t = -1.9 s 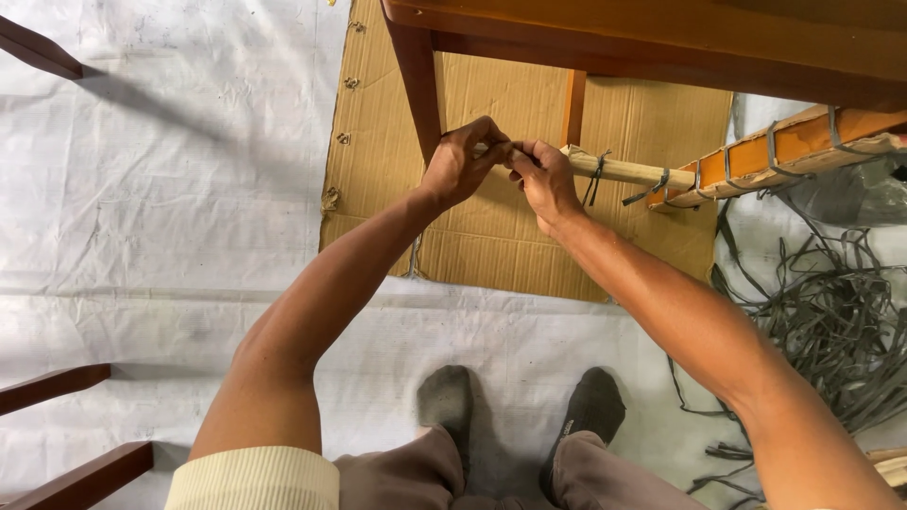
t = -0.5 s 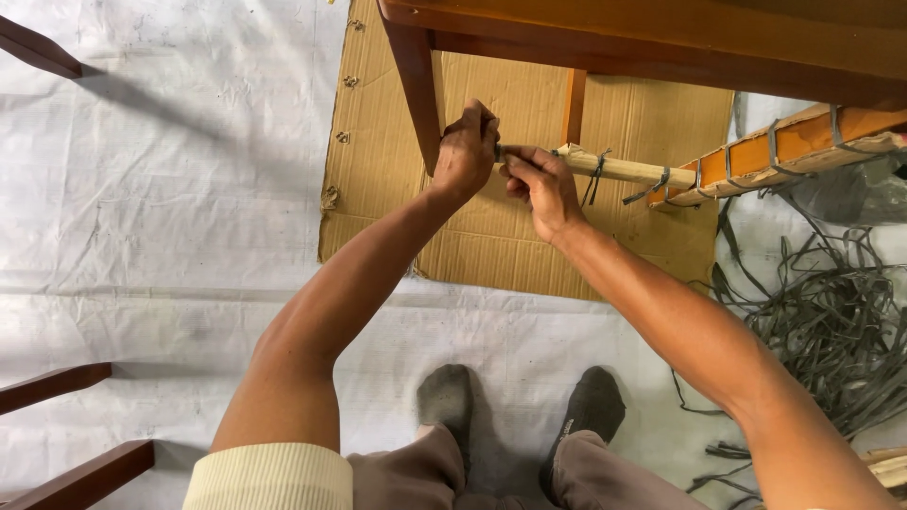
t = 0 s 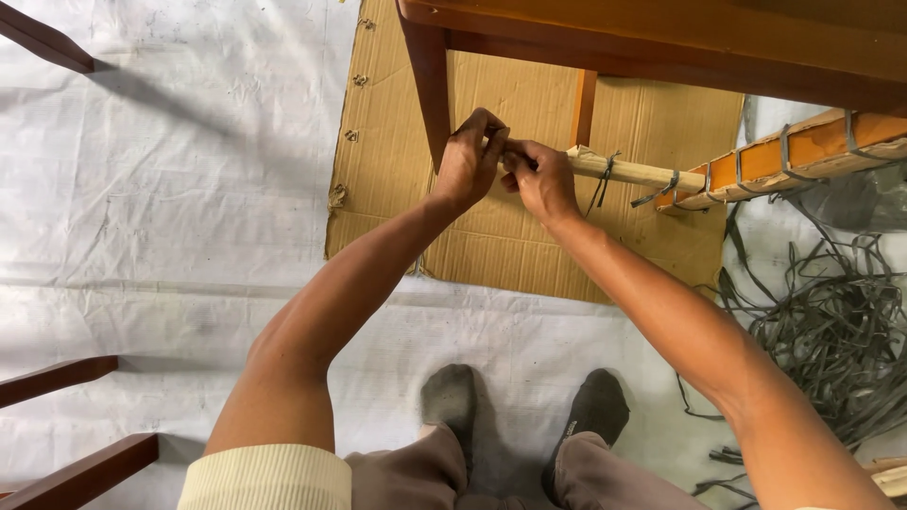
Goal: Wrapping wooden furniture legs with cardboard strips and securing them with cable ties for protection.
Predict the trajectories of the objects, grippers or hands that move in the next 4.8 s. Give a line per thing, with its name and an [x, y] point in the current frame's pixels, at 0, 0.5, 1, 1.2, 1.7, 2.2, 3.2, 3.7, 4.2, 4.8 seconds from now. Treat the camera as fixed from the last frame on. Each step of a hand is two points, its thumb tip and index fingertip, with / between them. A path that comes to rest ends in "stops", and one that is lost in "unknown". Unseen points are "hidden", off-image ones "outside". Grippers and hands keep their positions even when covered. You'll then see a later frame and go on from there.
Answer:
short dark gray plastic tie: [506, 147] [511, 139] [511, 142] [509, 143] [501, 142] [501, 151] [502, 150] [502, 153] [503, 162] [507, 169]
left hand: [507, 132]/[502, 133] [500, 147]/[510, 138] [497, 149]/[498, 145] [497, 154]/[498, 150] stops
right hand: [507, 157]/[501, 150] [512, 151]/[506, 147] [515, 150]/[508, 149] [511, 148]/[521, 142] [508, 152]/[506, 149] [502, 161]/[509, 157] [514, 154]/[506, 153] [508, 165]/[508, 161] [510, 184]/[515, 180] [523, 210]/[524, 207]

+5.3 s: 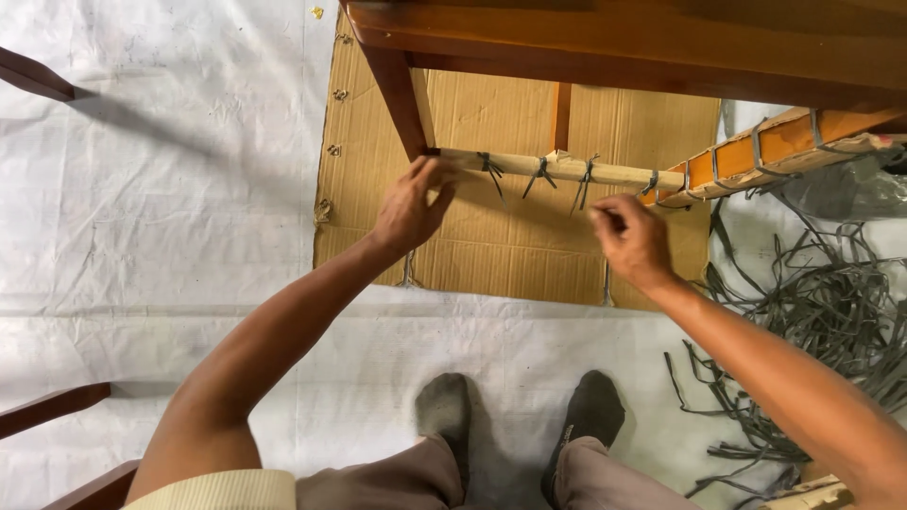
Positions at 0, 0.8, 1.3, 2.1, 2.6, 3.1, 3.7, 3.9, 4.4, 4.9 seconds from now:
brown wooden chair: [592, 57] [592, 57] [592, 57] [592, 57] [592, 57] [592, 57] [562, 48] [571, 40] outside outside
large flat cardboard sheet: [517, 130] [517, 130] [517, 130] [517, 130] [517, 130] [511, 130] [504, 125] [510, 123] [517, 105] [512, 86]
left hand: [454, 186]/[458, 172] [430, 132]/[407, 110] [386, 188]/[363, 177] [329, 199]/[302, 193] [388, 178]/[358, 138] [397, 159]/[405, 159] [407, 184]/[412, 153] [435, 158]/[424, 121] [478, 113]/[463, 123] [505, 120]/[478, 103]
right hand: [595, 212]/[598, 209] [668, 228]/[676, 234] [651, 292]/[685, 296] [663, 285]/[661, 296] [627, 264]/[630, 259] [637, 236]/[627, 234] [625, 206]/[640, 206] [643, 194]/[650, 201] [679, 120]/[680, 125] [683, 112]/[699, 122]

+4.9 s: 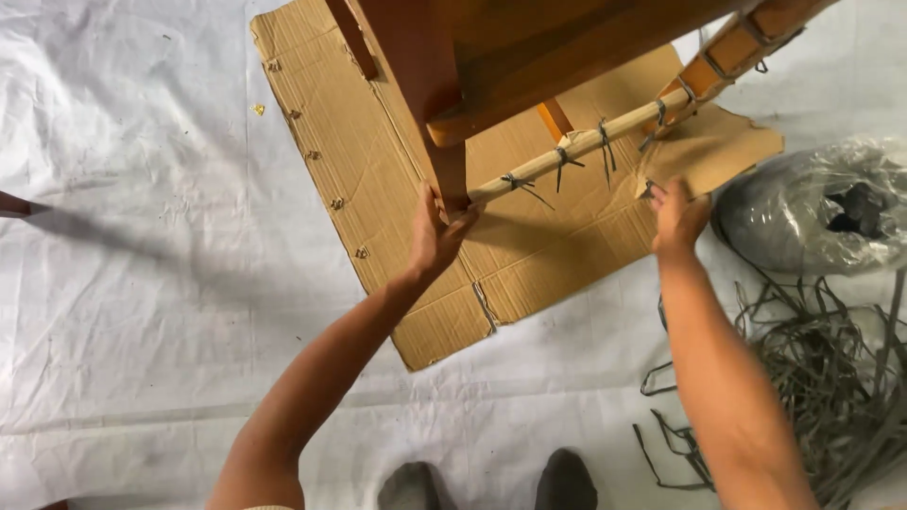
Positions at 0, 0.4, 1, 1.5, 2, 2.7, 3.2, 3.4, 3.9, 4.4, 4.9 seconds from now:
brown wooden chair: [510, 64] [540, 84] stops
large flat cardboard sheet: [496, 163] [517, 169] stops
left hand: [487, 209]/[458, 193] [477, 284]/[470, 248] [502, 350]/[510, 322] [600, 427]/[584, 408] [614, 477]/[609, 465] [641, 493]/[624, 483] [641, 509]/[650, 492] outside/[714, 469] outside/[723, 483] outside outside
right hand: [675, 175]/[694, 182] [611, 261]/[633, 239] [596, 341]/[607, 309] [640, 450]/[646, 424] outside outside outside outside/[736, 504] outside/[702, 487] outside outside

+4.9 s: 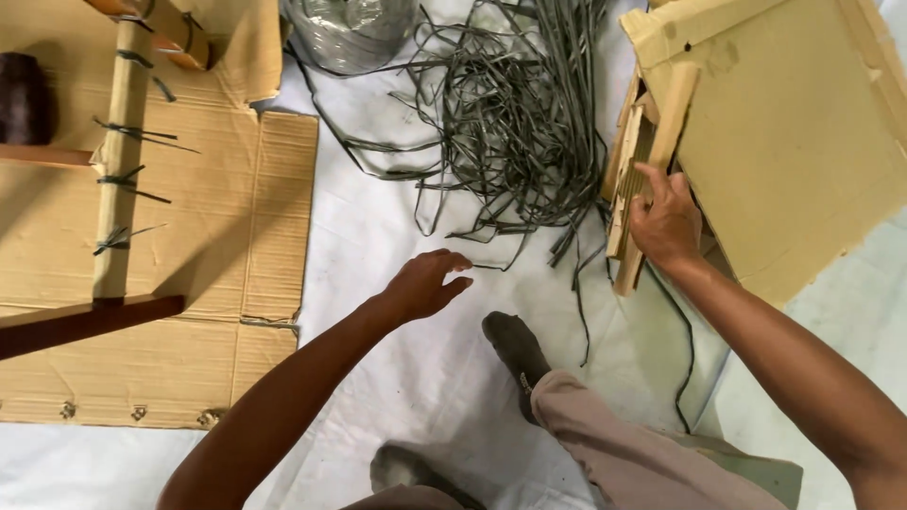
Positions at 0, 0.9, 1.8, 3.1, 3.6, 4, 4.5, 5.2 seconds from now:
narrow folded cardboard strip: [656, 173] [370, 336] stops
wide folded cardboard strip: hidden [577, 183] [131, 310] outside outside outside outside outside
left hand: [467, 282]/[470, 269] [427, 281]/[429, 271] [273, 296]/[268, 280] [38, 342]/[57, 335] [15, 344]/[2, 324] [31, 308]/outside [44, 309]/outside [134, 318]/[35, 319]
right hand: [644, 193]/[643, 155] [596, 184]/[606, 197] [350, 285]/[351, 279] [62, 334]/[38, 290] outside outside outside [26, 396]/[28, 333]

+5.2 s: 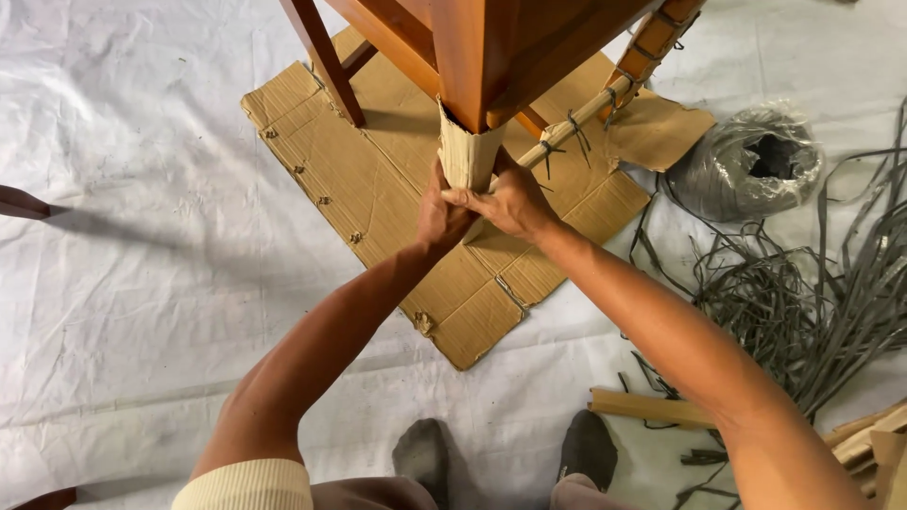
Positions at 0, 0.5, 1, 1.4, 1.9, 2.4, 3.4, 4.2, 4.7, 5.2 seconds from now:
narrow folded cardboard strip: [663, 409] [663, 409] [663, 409] [716, 474] outside outside outside outside hidden hidden
wide folded cardboard strip: [468, 163] [467, 195] [474, 210] [474, 210] [474, 210] [474, 210] [474, 210] [474, 210] [470, 193] [480, 184]
dark gray plastic tie: hidden hidden hidden hidden hidden hidden [601, 347] [527, 312] [572, 242] [540, 256]
left hand: [477, 202]/[452, 149] [480, 255]/[441, 226] [520, 327]/[516, 321] [557, 358]/[554, 348] [565, 367]/[562, 359] [534, 359]/[534, 354] [590, 348]/[624, 331] [516, 316]/[512, 317] [510, 223]/[440, 156] [527, 195]/[493, 152]
right hand: [437, 190]/[463, 159] [489, 252]/[512, 201] [552, 332]/[559, 301] [628, 447]/[631, 448] [685, 431]/[686, 439] [737, 372]/[736, 362] [610, 365]/[607, 354] [535, 316]/[532, 313] [575, 231]/[569, 223] [525, 169]/[522, 157]

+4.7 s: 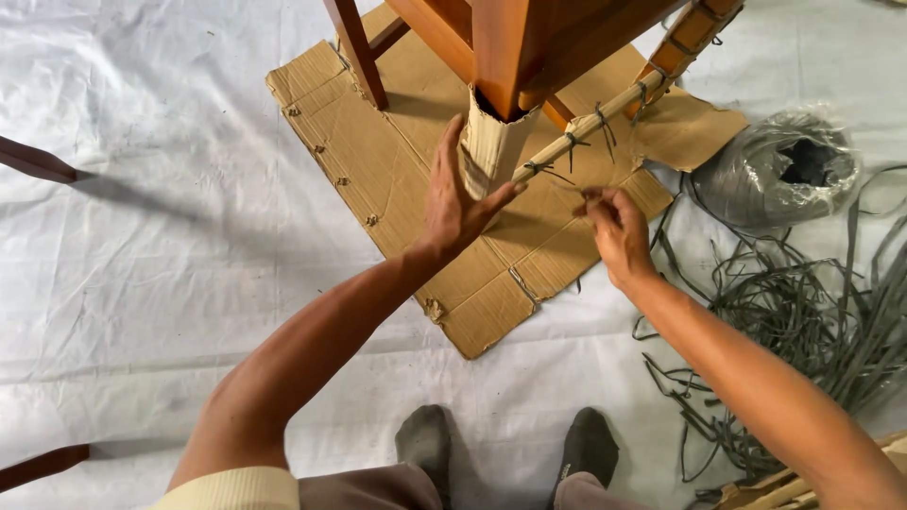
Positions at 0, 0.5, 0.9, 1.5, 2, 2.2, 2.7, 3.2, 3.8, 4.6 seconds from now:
wide folded cardboard strip: [490, 153] [499, 145] [507, 145] [497, 147] [496, 146] [498, 144] [492, 145] [501, 133] [496, 128] [506, 132]
dark gray plastic tie: [584, 213] [555, 217] [542, 254] [538, 226] [445, 97] [455, 103] [454, 130] [470, 139] [496, 141] [500, 148]
left hand: [527, 184]/[462, 117] [545, 160]/[514, 116] [541, 160]/[523, 123] [488, 166]/[492, 84] [459, 95]/[466, 98] [431, 97]/[439, 97] [446, 129]/[460, 127] [479, 143]/[481, 150] [504, 161]/[500, 166] [506, 186]/[502, 184]
right hand: [589, 201]/[583, 194] [546, 129]/[544, 118] [511, 160]/[515, 132] [489, 151]/[494, 125] [492, 149]/[498, 117] [490, 145]/[502, 112] [489, 134]/[506, 123] [488, 139]/[507, 126] [522, 139]/[523, 151] [490, 156]/[496, 163]

